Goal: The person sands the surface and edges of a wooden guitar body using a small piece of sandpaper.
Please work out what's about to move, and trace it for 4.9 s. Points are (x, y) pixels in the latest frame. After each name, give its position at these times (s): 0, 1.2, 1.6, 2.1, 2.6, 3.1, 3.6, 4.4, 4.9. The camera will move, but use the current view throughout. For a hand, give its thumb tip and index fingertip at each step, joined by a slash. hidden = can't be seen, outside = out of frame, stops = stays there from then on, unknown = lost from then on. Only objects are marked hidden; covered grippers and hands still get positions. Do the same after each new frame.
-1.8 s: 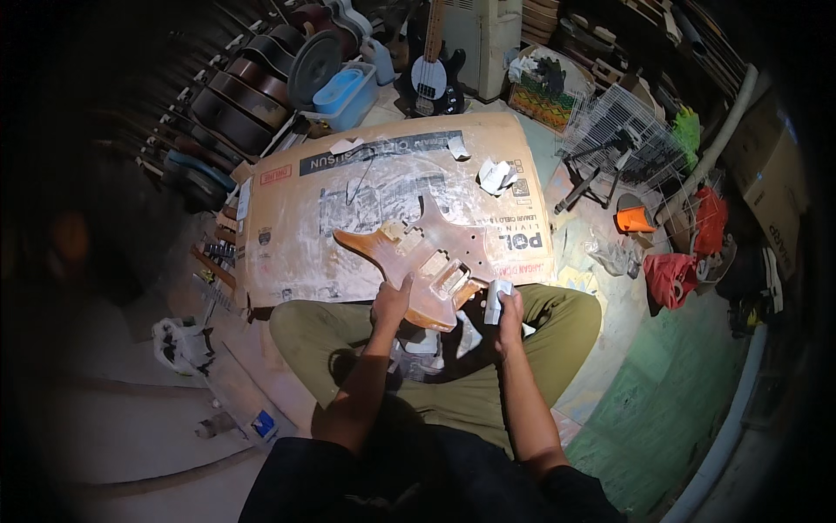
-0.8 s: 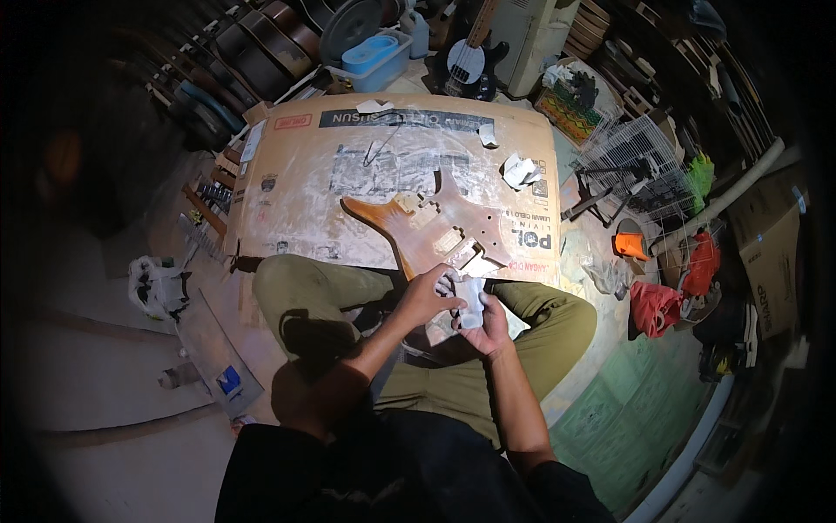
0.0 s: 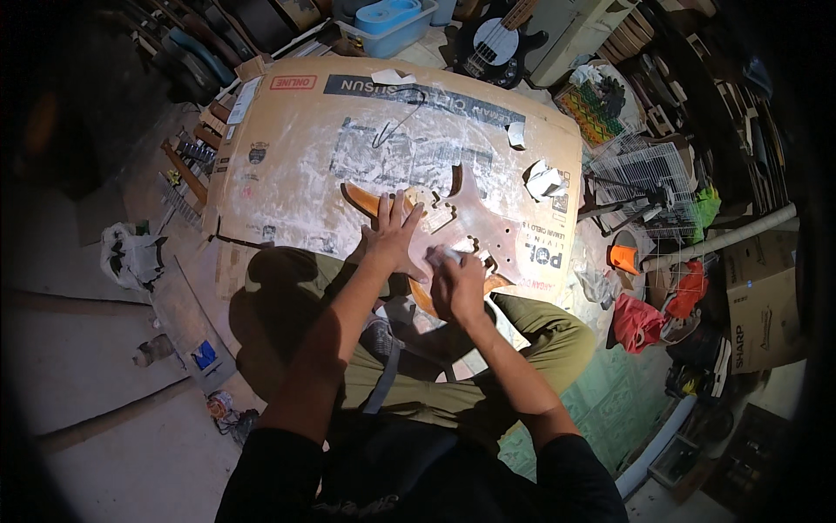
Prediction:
small folded sandpaper piece: (444, 256) (447, 258) (449, 253) (469, 220) (466, 216) (439, 245) (436, 247) (435, 244) (468, 214)
right hand: (445, 270)/(441, 251) (443, 272)/(438, 253) (441, 270)/(437, 253) (466, 236)/(464, 213) (463, 229)/(465, 208) (434, 257)/(430, 242) (433, 263)/(428, 243) (434, 261)/(428, 242) (468, 227)/(470, 209)

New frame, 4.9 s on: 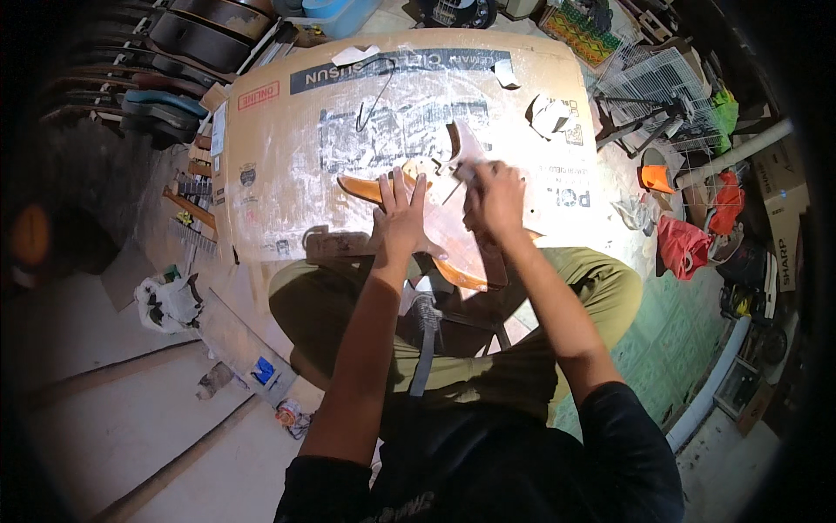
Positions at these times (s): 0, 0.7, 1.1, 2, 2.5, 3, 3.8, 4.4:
small folded sandpaper piece: (472, 171) (449, 218) (451, 220) (532, 258) stops
left hand: (439, 262)/(419, 178) (434, 257)/(415, 178) (432, 257)/(413, 175) (486, 253)/(463, 203) (412, 210)/(376, 174) (418, 236)/(390, 192) (428, 250)/(408, 195) (447, 272)/(425, 216)
right hand: (476, 185)/(472, 165) (457, 224)/(448, 207) (457, 229)/(448, 212) (523, 267)/(539, 244) (520, 261)/(537, 239) stops

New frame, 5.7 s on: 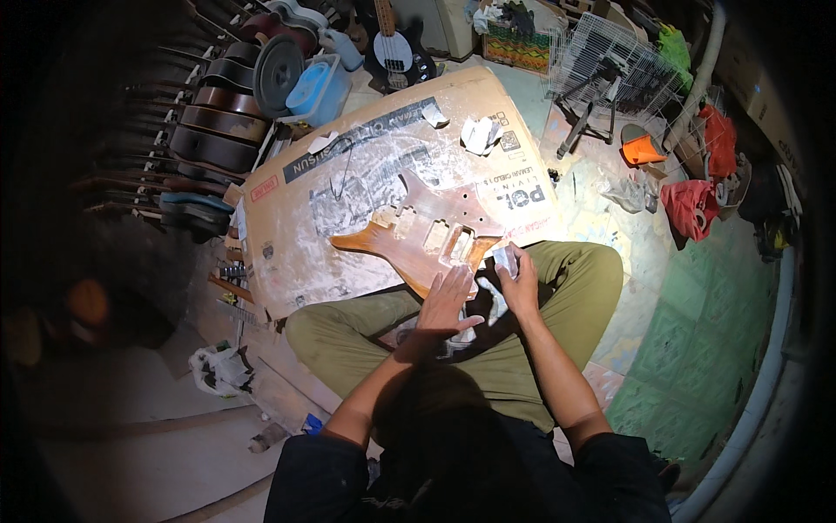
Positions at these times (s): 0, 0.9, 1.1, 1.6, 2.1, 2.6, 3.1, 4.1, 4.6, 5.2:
small folded sandpaper piece: (506, 260) (483, 267) (471, 259) (474, 265) (462, 250) (472, 274) (459, 249) (507, 268) (510, 268) (503, 265)
left hand: (471, 310)/(455, 267) (425, 233)/(395, 212) stops
right hand: (499, 267)/(511, 246) (477, 282)/(470, 260) (470, 277)/(461, 256) (467, 276)/(458, 254) (457, 270)/(449, 250) (465, 284)/(457, 266) (459, 269)/(449, 250) (503, 274)/(515, 253) (504, 272)/(520, 252) (497, 270)/(513, 250)

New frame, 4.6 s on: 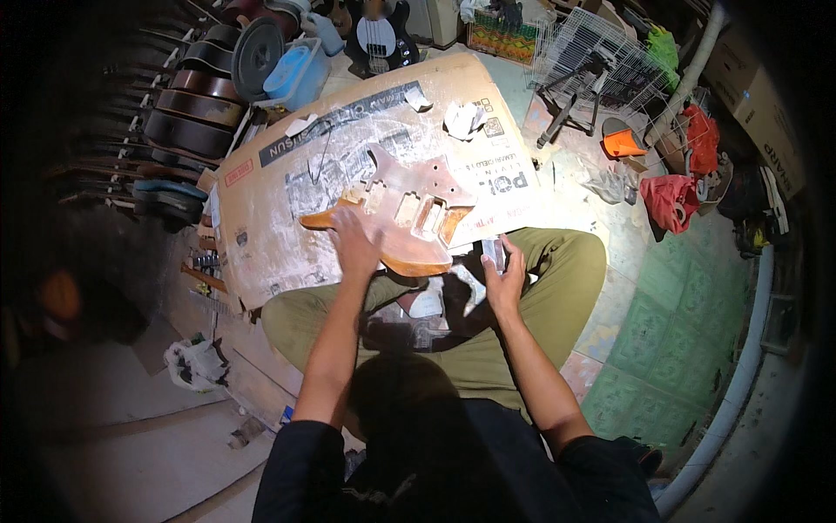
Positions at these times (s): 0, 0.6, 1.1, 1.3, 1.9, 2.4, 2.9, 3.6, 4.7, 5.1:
left hand: (385, 232)/(350, 210) (407, 244)/(373, 211) (441, 219)/(428, 174) (387, 171)/(357, 151) (426, 189)/(395, 162) (461, 232)/(449, 191) (383, 238)/(346, 215) (356, 229)/(324, 210) (437, 275)/(411, 231) (372, 241)/(336, 207)

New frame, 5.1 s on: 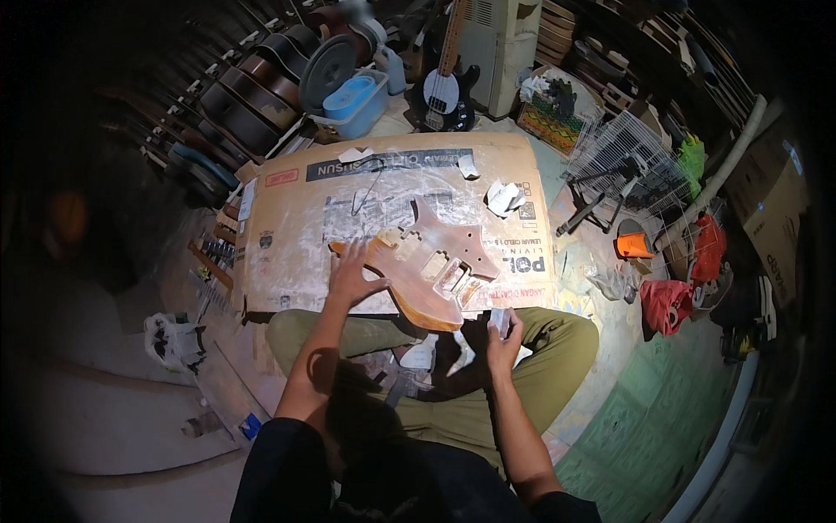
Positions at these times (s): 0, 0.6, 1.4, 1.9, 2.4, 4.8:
left hand: (388, 284)/(363, 242) (397, 290)/(365, 284) (431, 324)/(413, 325) (429, 334)/(414, 331) (430, 334)/(417, 296) (440, 363)/(430, 322)

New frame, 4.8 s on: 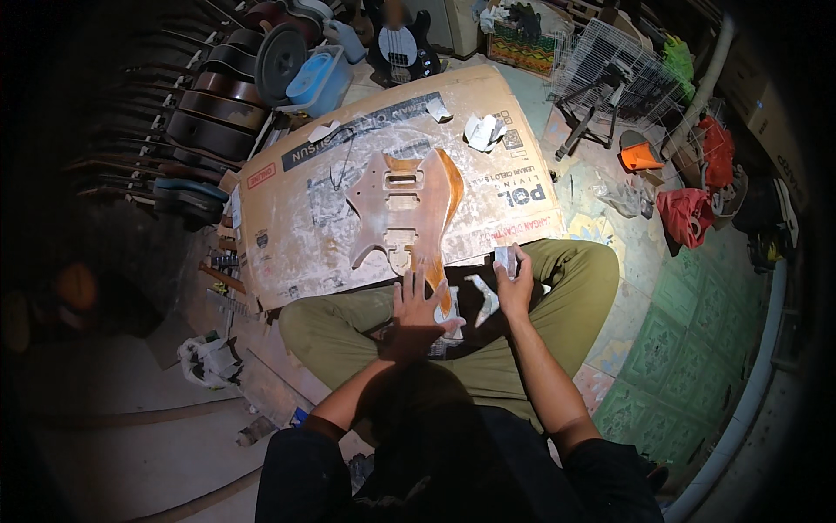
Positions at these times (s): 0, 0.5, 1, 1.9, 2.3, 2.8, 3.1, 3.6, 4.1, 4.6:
small folded sandpaper piece: (504, 260) (505, 258) (505, 258) (506, 259) (510, 258) (513, 258) (461, 277) (433, 253) (423, 250) (435, 263)
left hand: (458, 317)/(440, 277) (452, 307)/(431, 267) (454, 307)/(432, 266) (448, 296)/(423, 259) (451, 302)/(427, 262) (444, 301)/(418, 263) (403, 238)/(372, 211) (409, 209)/(372, 188) stops
right hand: (497, 264)/(513, 247) (497, 263)/(513, 246) (498, 263)/(514, 246) (498, 263)/(513, 246) (502, 263)/(517, 246) (504, 262)/(520, 244) (464, 285)/(463, 263) (443, 271)/(426, 256) (433, 269)/(413, 252) (440, 280)/(420, 260)

